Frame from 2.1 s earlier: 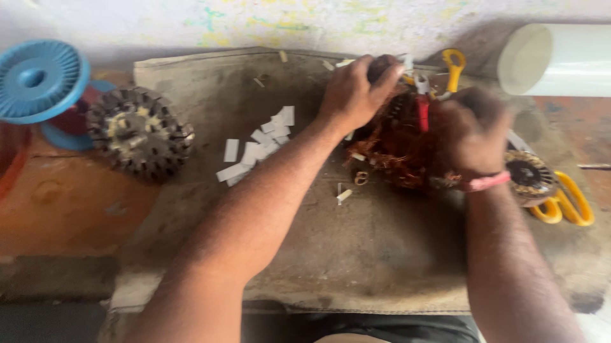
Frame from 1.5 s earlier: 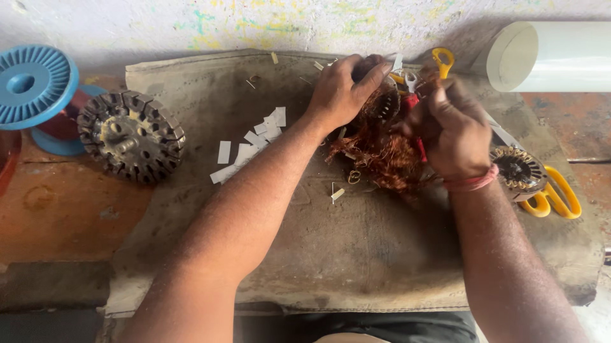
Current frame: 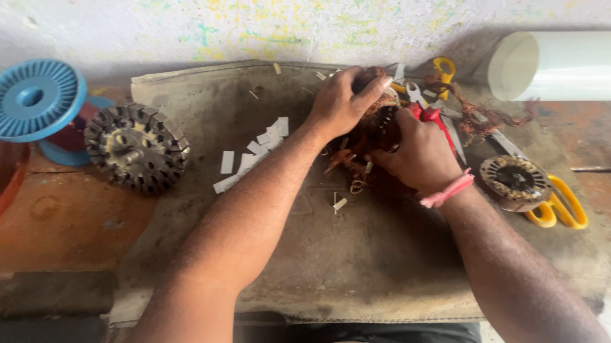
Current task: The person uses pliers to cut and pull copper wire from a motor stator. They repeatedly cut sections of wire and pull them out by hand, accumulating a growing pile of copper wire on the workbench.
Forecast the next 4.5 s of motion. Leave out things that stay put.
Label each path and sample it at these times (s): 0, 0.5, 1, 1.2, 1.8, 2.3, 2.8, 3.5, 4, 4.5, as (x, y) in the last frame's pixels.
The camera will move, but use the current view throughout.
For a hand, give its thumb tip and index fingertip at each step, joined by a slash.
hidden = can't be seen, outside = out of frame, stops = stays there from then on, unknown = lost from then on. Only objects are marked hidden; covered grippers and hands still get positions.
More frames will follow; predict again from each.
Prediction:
red-handled cutting pliers: (424, 111) (424, 111) (424, 111) (424, 111) (424, 111) (424, 111) (424, 111) (418, 107) (417, 123) (483, 93)
tangled bundle of copper wire: (384, 164) (392, 154) (406, 170) (414, 175) (402, 182) (400, 186) (408, 188) (422, 191) stops
left hand: (383, 85)/(362, 76) (382, 88)/(362, 75) (380, 101)/(367, 84) (382, 105)/(367, 90) (388, 103)/(371, 103) (388, 102)/(366, 94) (388, 98)/(372, 91) (384, 100)/(368, 103) (380, 112)/(367, 97) (375, 99)/(347, 82)
right hand: (368, 153)/(394, 129) (392, 148)/(385, 135) (394, 169)/(400, 157) (421, 107)/(427, 103) (382, 147)/(388, 129) (381, 149)/(378, 130) (376, 158)/(380, 128) (412, 150)/(437, 129) (418, 146)/(439, 145) (504, 144)/(479, 123)

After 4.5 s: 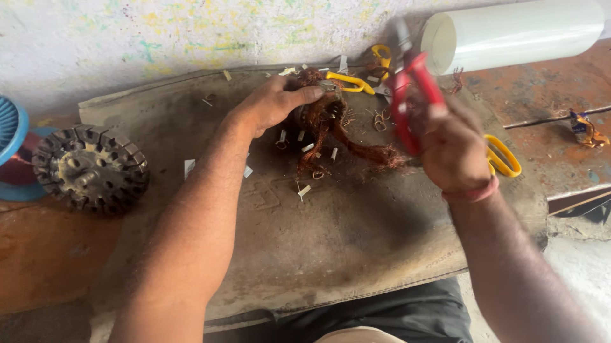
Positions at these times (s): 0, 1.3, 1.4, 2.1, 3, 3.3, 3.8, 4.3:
red-handled cutting pliers: (411, 74) (355, 119) (355, 119) (353, 128) (359, 128) (357, 130) (359, 125) (357, 132)
left hand: (319, 93)/(296, 83) (334, 103)/(316, 106) (335, 103)/(315, 106) (325, 97)/(312, 91) (330, 96)/(313, 97) (327, 92)/(313, 88) (333, 96)/(319, 76) (326, 86)/(319, 80)
right hand: (429, 112)/(408, 99) (352, 146)/(370, 134) (350, 148)/(367, 133) (356, 144)/(363, 146) (355, 133)/(350, 135) (359, 144)/(361, 142) (361, 150)/(375, 132) (349, 143)/(351, 149)

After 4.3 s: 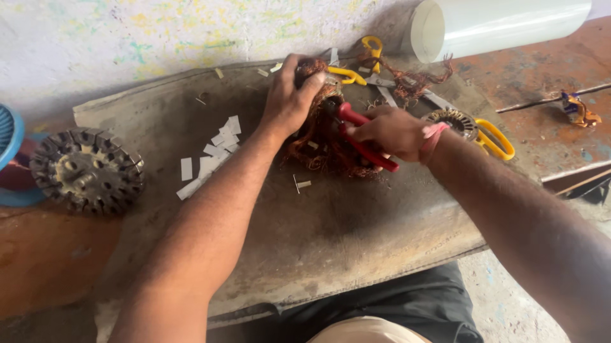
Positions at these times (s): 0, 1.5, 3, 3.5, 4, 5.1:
red-handled cutting pliers: (351, 122) (360, 72) stops
tangled bundle of copper wire: (353, 162) (359, 139) (359, 132) (359, 143) (358, 153) hidden
left hand: (319, 78)/(311, 73) (323, 71)/(309, 79) (319, 68)/(306, 78) (320, 70)/(307, 80) (320, 70)/(309, 80) (333, 74)/(312, 76)
right hand: (345, 134)/(347, 140) (339, 102)/(358, 108) (348, 77)/(359, 80) (316, 125)/(311, 108) (336, 126)/(346, 129) (326, 121)/(334, 114)

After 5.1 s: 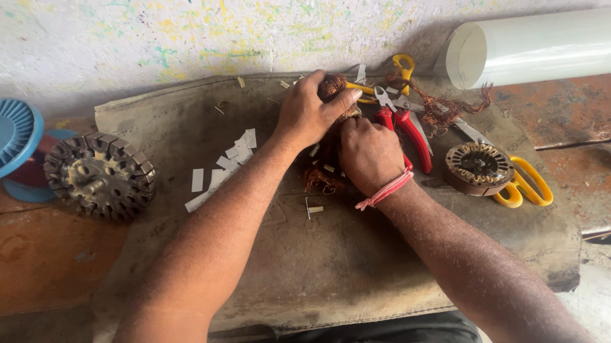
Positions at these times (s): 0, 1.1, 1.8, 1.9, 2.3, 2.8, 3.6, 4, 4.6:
left hand: (357, 95)/(335, 92) (347, 87)/(332, 94) (339, 88)/(328, 91) (340, 86)/(329, 91) (338, 86)/(326, 96) (340, 85)/(327, 96) (351, 94)/(331, 94) (348, 90)/(331, 95) (346, 89)/(328, 95)
right hand: (345, 141)/(354, 135) (354, 127)/(362, 126) (348, 131)/(345, 128) (348, 135)/(352, 130) (361, 122)/(357, 125) (390, 115)/(399, 111) (349, 145)/(361, 138) (349, 136)/(358, 132) (352, 139)/(363, 132)

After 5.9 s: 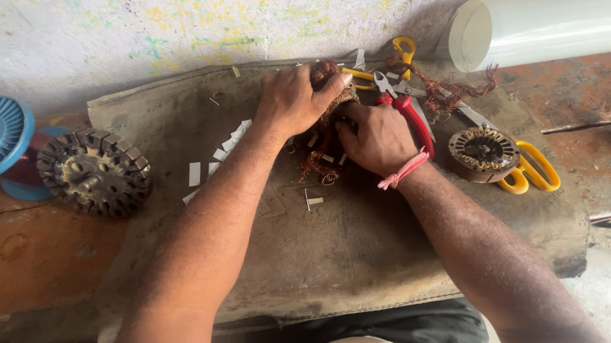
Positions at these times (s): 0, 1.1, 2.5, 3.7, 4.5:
small motor stator with copper windings: (334, 95) (331, 99) (322, 107) (332, 103) (330, 102)
red-handled cutting pliers: (393, 99) (384, 105) (423, 88) (364, 144) (359, 156)
left hand: (346, 83)/(321, 77) (341, 84)/(327, 87) (330, 90)/(321, 82) (340, 90)/(313, 70) (333, 84)/(311, 78)
right hand: (343, 126)/(345, 120) (385, 120)/(401, 114) (429, 88)/(426, 62) (359, 158)/(382, 137) (351, 133)/(351, 138)

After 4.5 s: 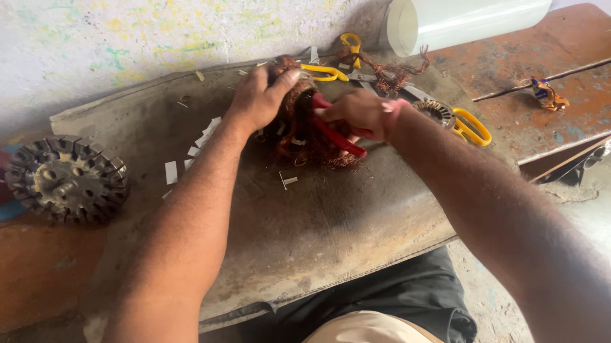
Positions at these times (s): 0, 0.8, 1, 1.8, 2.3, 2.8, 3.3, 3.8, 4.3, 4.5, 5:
red-handled cutting pliers: (326, 113) (327, 104) (314, 112) (320, 115) (321, 120) (391, 111) (426, 107) (439, 127) (359, 50) (348, 68) (342, 84)
tangled bundle of copper wire: (336, 152) (336, 152) (336, 152) (336, 152) (336, 152) (351, 116) (357, 106) (338, 128) (338, 128) (338, 128) (334, 147)
left hand: (296, 72)/(277, 73) (302, 77)/(291, 72) (305, 75)/(296, 76) (303, 71)/(292, 69) (311, 73)/(298, 68) (293, 64)/(284, 69) (292, 66)/(286, 69) (291, 68)/(286, 73) (295, 77)/(290, 72) (298, 72)/(289, 73) (296, 68)/(278, 60)
right hand: (318, 113)/(319, 120) (334, 132)/(345, 111) (323, 133)/(339, 113) (321, 138)/(328, 134) (326, 143)/(336, 137) (383, 134)/(381, 136) (427, 137)/(416, 119) (473, 156)/(445, 148) (370, 56)/(375, 41) (346, 81)/(354, 75) (308, 119)/(318, 113)

